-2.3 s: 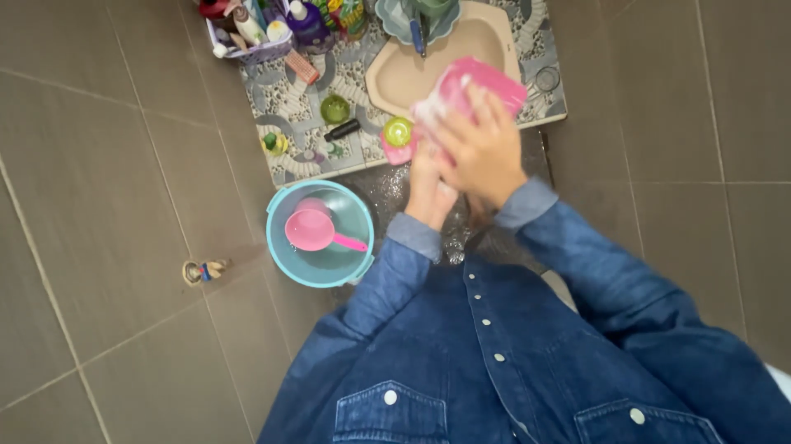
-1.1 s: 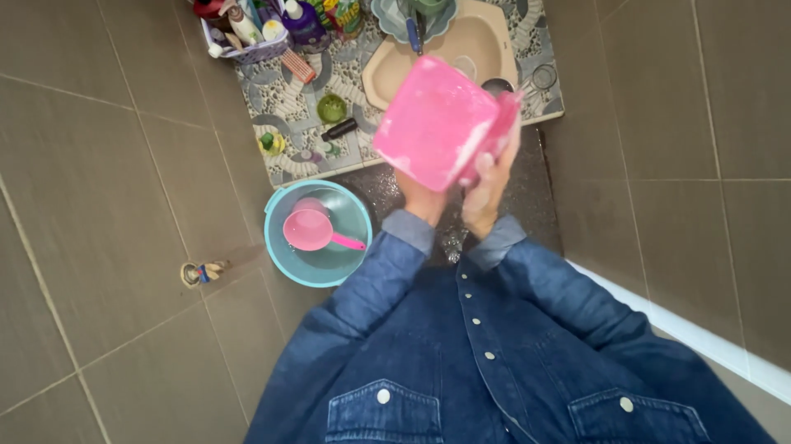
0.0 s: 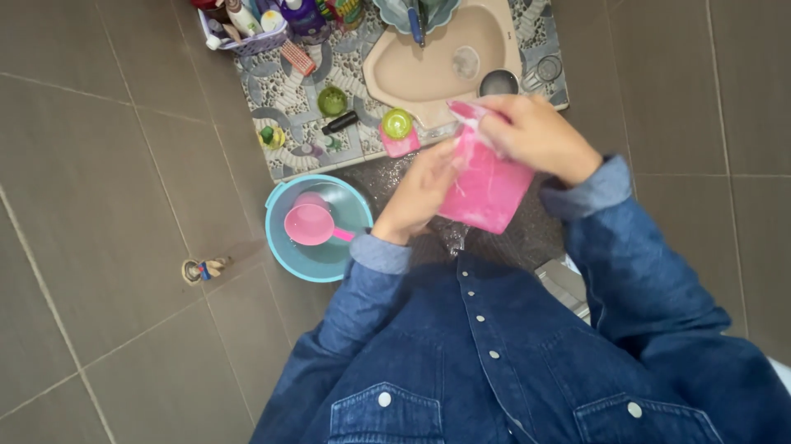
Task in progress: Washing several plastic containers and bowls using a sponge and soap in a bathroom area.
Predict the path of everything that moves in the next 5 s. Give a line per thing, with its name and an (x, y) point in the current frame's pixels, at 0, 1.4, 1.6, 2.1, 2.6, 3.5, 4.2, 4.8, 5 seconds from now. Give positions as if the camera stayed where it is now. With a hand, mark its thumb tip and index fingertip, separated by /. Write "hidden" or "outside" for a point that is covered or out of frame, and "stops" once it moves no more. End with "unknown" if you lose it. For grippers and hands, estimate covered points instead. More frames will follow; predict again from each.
pink square plastic container: (487, 183) (461, 120) (443, 120) (448, 118) (456, 103) (455, 179) (447, 182) (404, 143) (401, 141)
pink soapy sponge: (473, 116) (464, 148) (491, 107) (457, 132) (513, 139) (459, 127) (499, 160) (471, 161) (458, 153)
left hand: (463, 160)/(476, 140) (433, 127)/(439, 107) (436, 137)/(442, 117) (413, 124)/(432, 112) (415, 130)/(430, 112) (412, 141)/(429, 164) (400, 178)/(418, 176) (448, 179)/(445, 183) (441, 191)/(439, 182)
right hand: (485, 119)/(463, 105) (464, 186)/(451, 148) (479, 143)/(476, 107) (449, 173)/(443, 132) (469, 167)/(511, 117) (463, 153)/(442, 128) (498, 171)/(500, 136) (475, 145)/(468, 150) (452, 136)/(447, 143)

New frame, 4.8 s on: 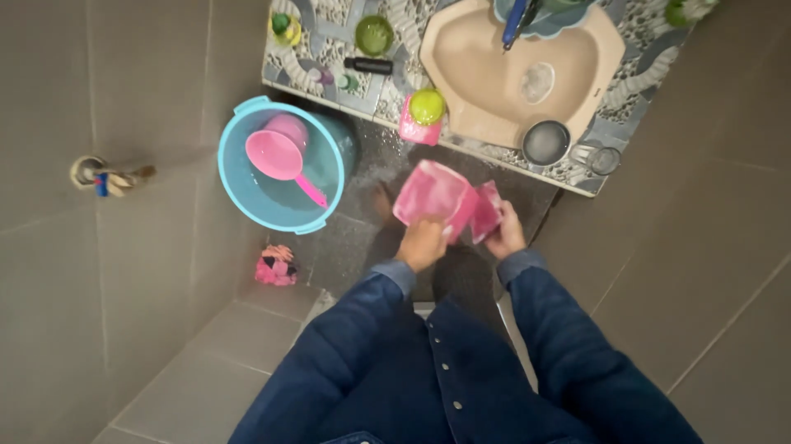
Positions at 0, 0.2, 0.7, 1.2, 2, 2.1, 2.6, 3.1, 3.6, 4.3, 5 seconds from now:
pink square plastic container: (435, 201) (432, 177) (425, 127) (414, 94) (400, 86) stops
pink soapy sponge: (486, 211) (479, 196) (464, 152) (458, 117) (449, 93) (449, 84) (431, 61) (448, 73) (494, 131) (523, 210) (535, 231)
translucent green bowl: (373, 35) (373, 35) (373, 35) (373, 35) (373, 35) (373, 35) (403, 63) (417, 62) (468, 95) (503, 160) (527, 195)
left hand: (453, 231)/(447, 230) (438, 224)/(442, 213) (422, 176)/(422, 168) (400, 151)/(394, 144) (398, 108)/(391, 104) (408, 108)/(404, 105) (393, 81)/(389, 84) (411, 83)/(403, 80) (466, 117)/(454, 87) (473, 139)/(511, 128) (526, 155)/(555, 176)
right hand: (500, 199)/(490, 198) (486, 175)/(476, 175) (455, 156)/(459, 141) (444, 124)/(451, 112) (441, 104)/(448, 85) (441, 95)/(450, 77) (427, 67)/(429, 53) (445, 77)/(448, 62) (507, 126)/(510, 121) (518, 237)/(527, 189) (521, 248)/(535, 237)

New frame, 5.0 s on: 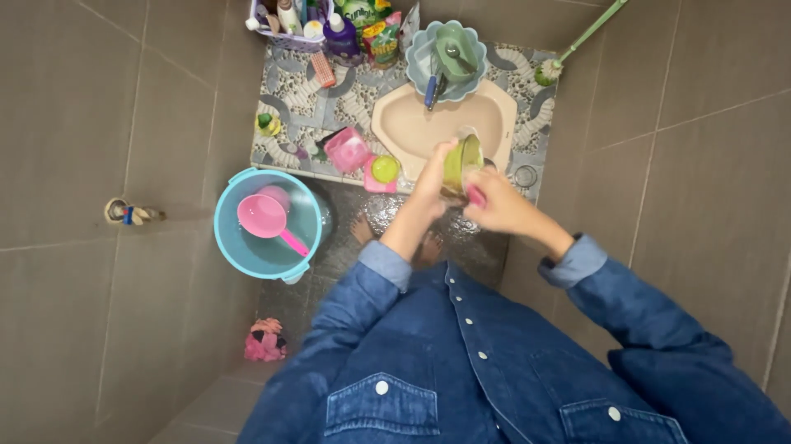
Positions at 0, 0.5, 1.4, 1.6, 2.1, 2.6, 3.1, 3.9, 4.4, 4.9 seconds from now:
pink soapy sponge: (475, 192) (468, 191) (478, 185) (491, 186) (486, 191) (449, 205) (439, 178) (472, 204) (466, 204) (464, 205)
translucent green bowl: (461, 168) (458, 164) (459, 157) (480, 148) (473, 156) (438, 174) (426, 167) (462, 175) (456, 173) (441, 192)
left hand: (452, 141)/(477, 156) (450, 139)/(465, 143) (471, 144)/(459, 120) (472, 145)/(462, 115) (468, 166)/(465, 139) (426, 167)/(433, 155) (404, 151)/(428, 147) (462, 180)/(463, 151) (456, 177)/(456, 148) (440, 174)/(450, 163)
right hand: (469, 209)/(476, 197) (464, 206)/(463, 192) (468, 182)/(463, 174) (480, 174)/(473, 163) (471, 186)/(465, 178) (452, 214)/(433, 192) (448, 208)/(437, 183) (457, 208)/(454, 202) (451, 208)/(446, 194) (471, 193)/(462, 187)

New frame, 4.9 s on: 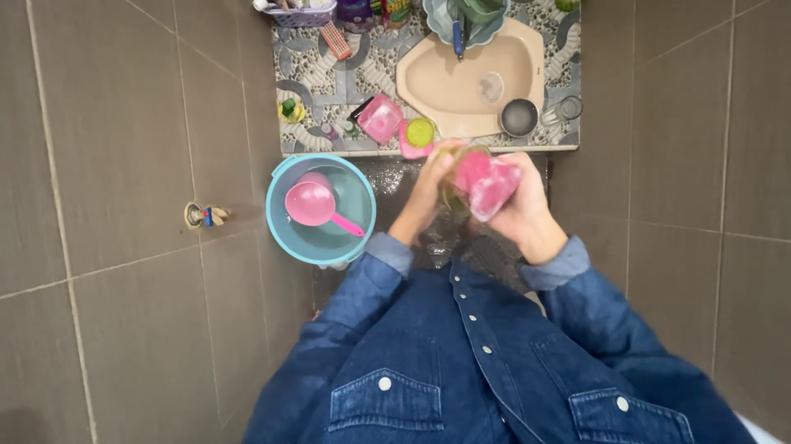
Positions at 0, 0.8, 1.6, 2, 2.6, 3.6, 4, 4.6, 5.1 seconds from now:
pink soapy sponge: (487, 185) (472, 152) (471, 176) (465, 174) (481, 172) (481, 171) (480, 169) (502, 170) (473, 159)
translucent green bowl: (460, 176) (453, 162) (465, 142) (465, 144) (461, 155) (458, 164) (457, 168) (457, 180) (468, 155)
left hand: (455, 159)/(464, 142) (444, 142)/(452, 130) (443, 137)/(456, 126) (448, 136)/(468, 140) (457, 154)/(458, 137) (466, 165)/(463, 138) (463, 171)/(458, 146) (432, 150)/(451, 154) (451, 155)/(462, 153)
right hand: (492, 171)/(482, 165) (466, 190)/(466, 166) (471, 179)/(468, 158) (465, 175)/(466, 155) (487, 168)/(475, 161) (485, 167)/(470, 168) (487, 164)/(468, 168) (510, 177)/(496, 155) (462, 196)/(465, 164)

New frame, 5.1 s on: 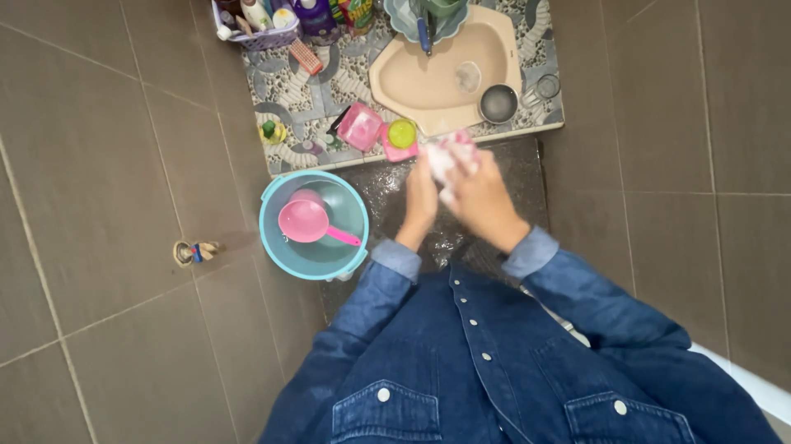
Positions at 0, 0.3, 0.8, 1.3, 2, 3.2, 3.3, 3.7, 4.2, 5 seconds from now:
pink soapy sponge: (452, 158) (455, 169) (498, 137) (448, 153) (501, 160) (462, 157) (470, 191) (472, 173) (466, 179) (478, 177)
translucent green bowl: (448, 153) (454, 136) (466, 158) (466, 160) (465, 163) (443, 157) (446, 158) (441, 161) (448, 157) (455, 150)
left hand: (431, 155)/(442, 151) (424, 149)/(442, 142) (423, 155)/(440, 142) (434, 152)/(448, 141) (489, 198)/(461, 142) (443, 144)/(444, 130) (443, 145)/(443, 128) (449, 154)/(448, 138) (444, 141)/(450, 129) (448, 140)/(450, 122)
right hand: (446, 195)/(445, 164) (454, 199)/(447, 176) (505, 137)/(485, 111) (447, 177)/(443, 149) (484, 165)/(480, 160) (454, 183)/(451, 175) (446, 174)/(455, 188) (473, 142)/(452, 140) (457, 178)/(443, 172) (467, 138)/(453, 147)

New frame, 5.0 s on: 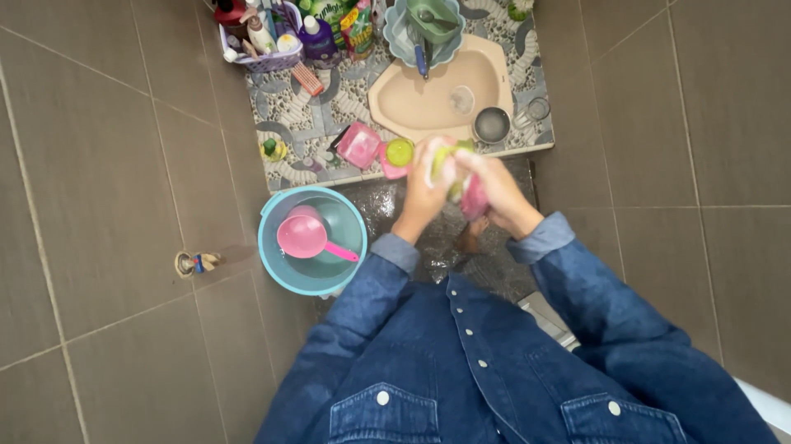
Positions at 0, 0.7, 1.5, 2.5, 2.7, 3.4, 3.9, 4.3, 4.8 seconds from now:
pink soapy sponge: (473, 192) (467, 187) (477, 195) (468, 190) (474, 173) (416, 166) (386, 156) (393, 159) (428, 187)
translucent green bowl: (451, 166) (444, 157) (449, 169) (466, 218) (459, 211) (389, 184) (370, 174) (379, 181) (365, 186)
left hand: (445, 157)/(446, 140) (435, 153)/(433, 136) (455, 177)/(441, 149) (459, 196)/(458, 201) (439, 193)/(443, 191) (390, 174)/(382, 170) (380, 169)/(373, 166) (385, 184)/(385, 183) (405, 208)/(400, 209)
right hand: (463, 155)/(449, 164) (456, 192)/(460, 170) (470, 187)/(464, 186) (468, 200)/(455, 182) (471, 181)/(466, 155) (419, 152)/(413, 160) (388, 149)/(384, 151) (397, 154)/(394, 154) (432, 180)/(426, 182)

